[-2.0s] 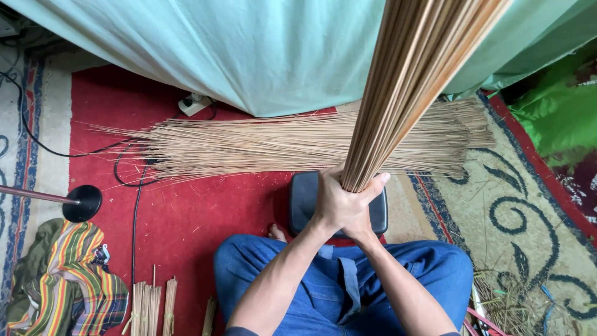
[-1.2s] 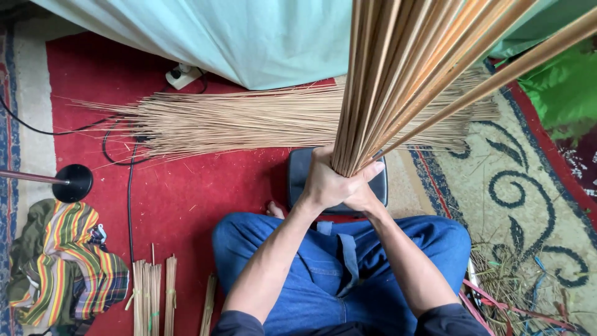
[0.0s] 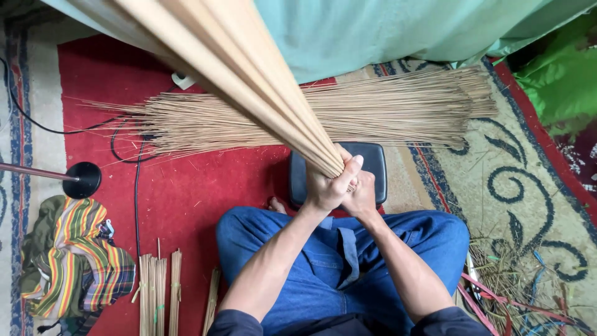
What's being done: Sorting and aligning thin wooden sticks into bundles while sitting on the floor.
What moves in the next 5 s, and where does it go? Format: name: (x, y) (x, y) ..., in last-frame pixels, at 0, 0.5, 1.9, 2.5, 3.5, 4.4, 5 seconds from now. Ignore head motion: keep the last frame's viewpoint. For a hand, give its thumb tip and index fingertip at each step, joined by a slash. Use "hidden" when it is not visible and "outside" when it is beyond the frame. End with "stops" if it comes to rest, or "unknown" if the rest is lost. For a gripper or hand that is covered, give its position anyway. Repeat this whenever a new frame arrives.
bundle of long thin wooden sticks: (247, 75) (218, 168) (254, 181) (257, 182) stops
single thin wooden stick: hidden hidden hidden hidden (307, 175) (293, 129) hidden
left hand: (362, 159)/(353, 179) (338, 221)/(357, 217) (286, 172)/(286, 174) stops
right hand: (331, 186)/(341, 185) (428, 195)/(431, 191) (341, 175)/(342, 176) (351, 163)/(351, 172) (328, 170)/(329, 172) (354, 129)/(355, 144) (334, 177)/(335, 178)

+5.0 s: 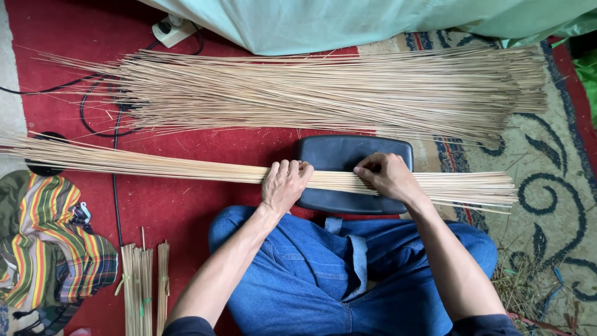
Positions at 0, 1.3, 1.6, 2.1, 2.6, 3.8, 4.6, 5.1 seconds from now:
bundle of long thin wooden sticks: (264, 175) (266, 174) (267, 168) (283, 161) (289, 158) (295, 159) stops
left hand: (299, 162)/(301, 166) (298, 168)/(300, 168) (294, 175)/(303, 159) (283, 172)/(287, 146) (279, 171)/(289, 138) (281, 181)/(301, 132) (279, 187)/(297, 135) (280, 174)/(296, 137)
right hand: (356, 173)/(356, 173) (350, 202)/(355, 166) (368, 189)/(376, 161) (382, 188)/(390, 155) (371, 200)/(391, 151) (364, 193)/(387, 144) (366, 196)/(394, 144) (369, 190)/(391, 144)

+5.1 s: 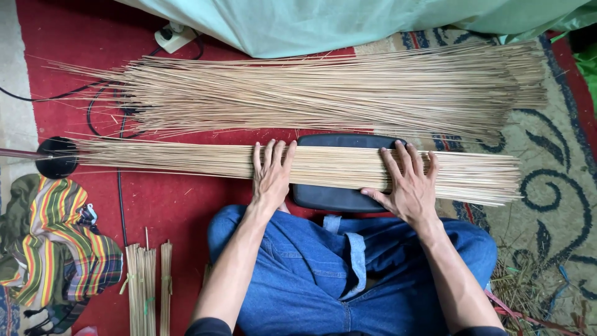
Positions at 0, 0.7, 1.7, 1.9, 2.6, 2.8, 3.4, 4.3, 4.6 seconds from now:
single thin wooden stick: hidden hidden (298, 184) (298, 208) (333, 289) (356, 311) (362, 317) (408, 334) outside
left hand: (278, 181)/(292, 144) (319, 202)/(311, 163) (321, 188)/(321, 180) (309, 212)/(307, 203) (280, 305)/(284, 299) (305, 315)/(309, 310) (281, 318)/(282, 316) (245, 319)/(244, 312) (268, 312)/(265, 305)
right hand: (362, 192)/(382, 148) (383, 171)/(384, 166) (418, 192)/(415, 189) (448, 224)/(443, 219) (469, 303)/(457, 296) (423, 319)/(419, 309) (415, 327)/(405, 316) outside/(423, 324) outside/(404, 335)

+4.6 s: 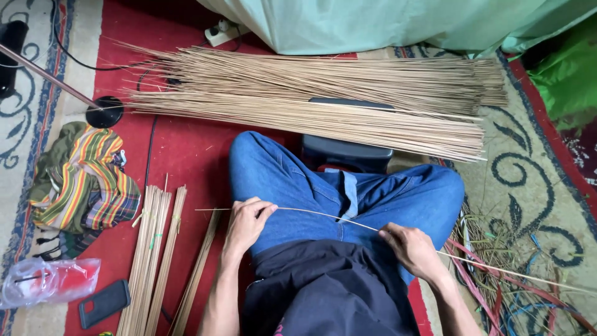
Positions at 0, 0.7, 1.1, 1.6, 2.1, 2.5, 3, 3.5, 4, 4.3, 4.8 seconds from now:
single thin wooden stick: (396, 234) (403, 217) (394, 206) (410, 220) (419, 234) (409, 236) (420, 231) (419, 224) (414, 221) (414, 221) (409, 224)
left hand: (276, 207)/(273, 206) (267, 200)/(264, 204) (254, 206)/(254, 208) (269, 190)/(263, 191) (272, 202)/(258, 201) (324, 206)/(315, 204) (281, 207)/(280, 202) (295, 213)/(293, 193) (297, 206)/(296, 193) (291, 198)/(294, 195) (296, 192)/(298, 196)
right hand: (382, 235)/(387, 239) (399, 217)/(398, 224) (389, 205)/(390, 213) (396, 214)/(394, 222) (394, 225)/(396, 230) (386, 227)/(388, 233) (402, 228)/(403, 227) (418, 225)/(416, 226) (415, 223)/(412, 223) (417, 225)/(415, 224) (413, 228)/(410, 225)

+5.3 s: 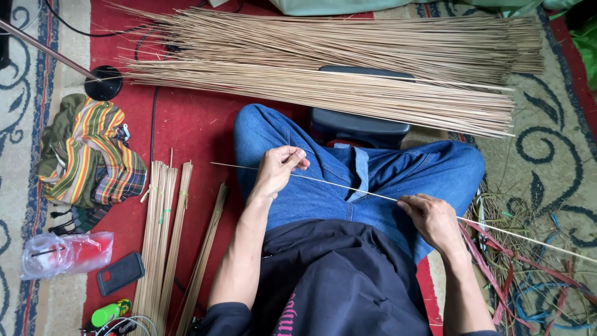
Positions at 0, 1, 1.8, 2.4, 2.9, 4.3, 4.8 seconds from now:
single thin wooden stick: (410, 203) (403, 202) (401, 191) (382, 184) (370, 182) (362, 198) (337, 196)
left hand: (302, 152)/(306, 157) (291, 106)/(289, 109) (290, 105)/(289, 103) (332, 179)/(330, 169) (280, 183)/(283, 175) (276, 204)/(274, 209) (322, 197)/(321, 195)
right hand: (400, 205)/(398, 200) (375, 198)/(372, 196) (372, 189)/(371, 187) (363, 181)/(358, 180) (388, 185)/(387, 188) (419, 207)/(413, 209) (392, 208)/(387, 210)

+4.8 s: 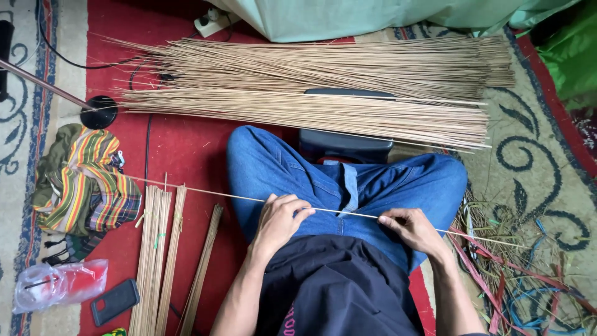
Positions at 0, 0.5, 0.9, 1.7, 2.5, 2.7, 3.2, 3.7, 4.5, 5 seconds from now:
single thin wooden stick: (322, 210) (339, 207) (348, 196) (337, 206) stops
single thin wooden stick: hidden hidden hidden (312, 129) (305, 129) (305, 128) (318, 146) (362, 165) (348, 166) (343, 159)
left hand: (312, 212)/(311, 209) (309, 208)/(308, 208) (330, 197)/(326, 195) (316, 143)/(320, 133) (317, 141)/(319, 132) (317, 141)/(319, 132) (318, 148)/(317, 145) (265, 167)/(275, 160) (215, 186)/(228, 172) (213, 193)/(218, 177)
right hand: (382, 220)/(376, 222) (404, 209)/(401, 213) (397, 211)/(399, 204) (361, 144)/(361, 138) (361, 140)/(362, 141) (361, 141)/(363, 142) (391, 164)/(393, 162) (409, 179)/(407, 176) (444, 192)/(443, 189) (450, 193)/(450, 190)

